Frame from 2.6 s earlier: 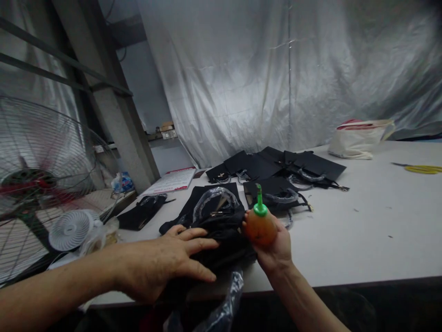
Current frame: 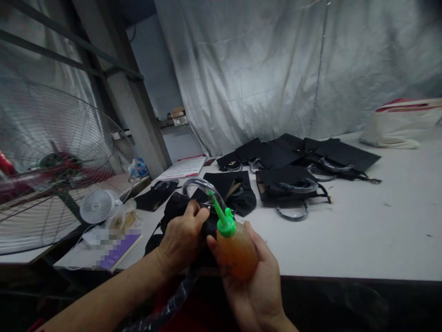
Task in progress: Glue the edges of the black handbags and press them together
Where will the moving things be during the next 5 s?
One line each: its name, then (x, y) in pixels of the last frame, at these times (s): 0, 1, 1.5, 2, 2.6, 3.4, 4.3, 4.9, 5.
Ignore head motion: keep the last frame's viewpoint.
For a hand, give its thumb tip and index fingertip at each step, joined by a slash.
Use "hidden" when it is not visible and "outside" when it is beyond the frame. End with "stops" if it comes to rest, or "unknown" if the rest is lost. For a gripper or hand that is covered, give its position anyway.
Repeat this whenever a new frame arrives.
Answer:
glue bottle with green nozzle: (236, 250) (363, 292) (383, 284) (406, 284) (360, 273) (344, 259) (355, 291) (361, 321) (361, 306)
black handbag with wrapped handles: (190, 235) (210, 236) (236, 231) (240, 246) (239, 270) (238, 273) (235, 274) (233, 271) (233, 269)
left hand: (206, 224)/(205, 218) (213, 212)/(215, 216) (253, 201)/(255, 202) (280, 216)/(280, 215) (269, 233)/(269, 236) stops
right hand: (245, 224)/(233, 224) (357, 269)/(338, 258) (393, 269)/(375, 255) (435, 284)/(423, 267) (367, 266)/(363, 258) (346, 255)/(342, 246) (359, 286)/(349, 268) (364, 318)/(351, 294) (368, 318)/(357, 292)

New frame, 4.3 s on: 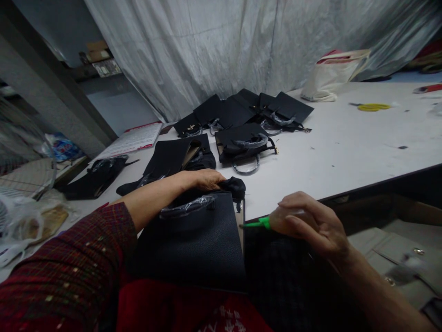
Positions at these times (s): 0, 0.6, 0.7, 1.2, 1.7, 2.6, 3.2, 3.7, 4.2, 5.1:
glue bottle with green nozzle: (286, 222) (288, 244) (289, 233) (288, 259) (293, 260) (290, 245) (288, 220) (282, 223) (282, 226) (285, 233)
black handbag with wrapped handles: (193, 238) (191, 236) (191, 235) (193, 234) (194, 234) (189, 212) (198, 215) (193, 220) (189, 225) (191, 227)
left hand: (224, 194)/(225, 194) (224, 193)/(224, 193) (224, 192)/(224, 193) (225, 192)/(224, 192) (225, 191)/(221, 191) (206, 175)/(209, 166) (194, 188)/(203, 187) unknown
right hand: (289, 217)/(283, 206) (289, 240)/(283, 226) (293, 239)/(287, 224) (291, 260)/(283, 244) (293, 265)/(288, 249) (292, 247)/(289, 230) (287, 220)/(287, 207) (283, 216)/(282, 209) (286, 225)/(283, 214) (292, 234)/(287, 223)

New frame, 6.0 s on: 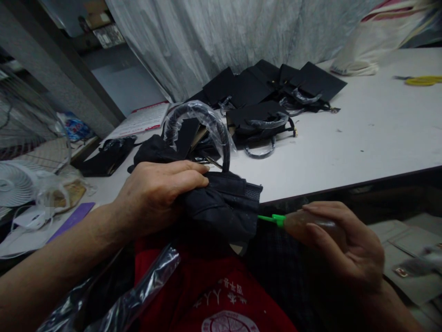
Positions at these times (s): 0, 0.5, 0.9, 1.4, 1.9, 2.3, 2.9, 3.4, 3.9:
glue bottle with green nozzle: (306, 227) (307, 234) (304, 243) (305, 246) (306, 233) (306, 238) (296, 248) (301, 237) (299, 262)
black handbag with wrapped handles: (200, 205) (201, 206) (198, 207) (197, 210) (197, 224) (194, 225) (194, 225) (195, 224) (195, 230)
left hand: (194, 192)/(208, 189) (195, 198)/(206, 192) (196, 204)/(205, 197) (193, 205)/(206, 199) (187, 216)/(199, 209) (183, 223)/(192, 214) stops
right hand: (310, 227)/(310, 212) (311, 229)/(306, 214) (312, 242)/(307, 225) (312, 249)/(308, 229) (307, 235)/(306, 216) (308, 229)/(304, 216) (300, 244)/(294, 225) (304, 234)/(299, 219) (306, 251)/(294, 232)

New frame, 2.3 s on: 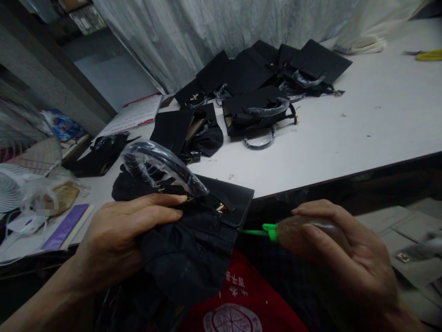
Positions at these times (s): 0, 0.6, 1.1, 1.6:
glue bottle with green nozzle: (305, 237) (294, 250) (300, 238) (298, 266)
right hand: (308, 227)/(304, 213) (299, 245)/(292, 225) (303, 234)/(299, 218) (305, 254)/(293, 234)

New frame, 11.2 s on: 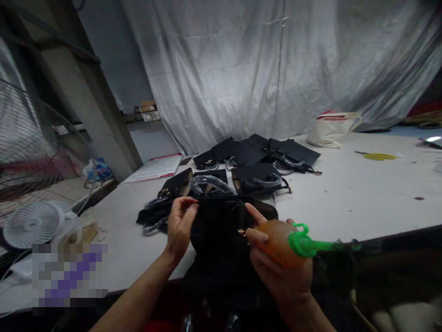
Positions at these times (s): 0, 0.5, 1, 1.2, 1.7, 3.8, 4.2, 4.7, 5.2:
glue bottle with green nozzle: (280, 243) (241, 259) (263, 261) (292, 261) (276, 259) (335, 268) (315, 244) (316, 246) (307, 252)
black handbag with wrapped handles: (221, 235) (254, 233) (227, 235) (225, 245) (227, 246) (235, 257) (237, 260) (239, 262) (238, 264)
right hand: (286, 219)/(250, 207) (251, 227)/(223, 216) (266, 229)/(235, 216) (292, 230)/(257, 217) (273, 228)/(264, 232) (343, 260)/(340, 253) (315, 240)/(318, 232) (314, 241)/(314, 233) (308, 246)/(308, 240)

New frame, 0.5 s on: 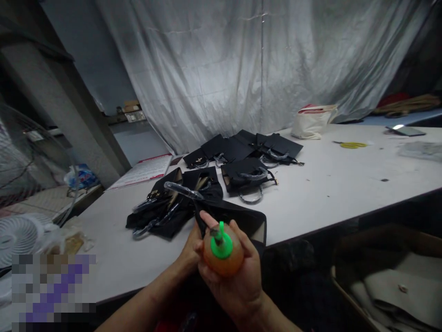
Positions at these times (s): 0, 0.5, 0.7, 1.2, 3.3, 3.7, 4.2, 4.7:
glue bottle with green nozzle: (223, 252) (243, 251) (269, 247) (255, 247) (312, 249) (294, 230) (294, 231) (288, 238)
black handbag with wrapped handles: (235, 226) (209, 231) (212, 240) (212, 241) (225, 252) (227, 253) (229, 256) (228, 257)
right hand: (232, 220)/(207, 213) (245, 220)/(217, 212) (268, 219)/(238, 210) (251, 219)/(244, 224) (317, 241)/(316, 235) (294, 226)/(296, 218) (292, 227)/(292, 219) (288, 232)/(288, 226)

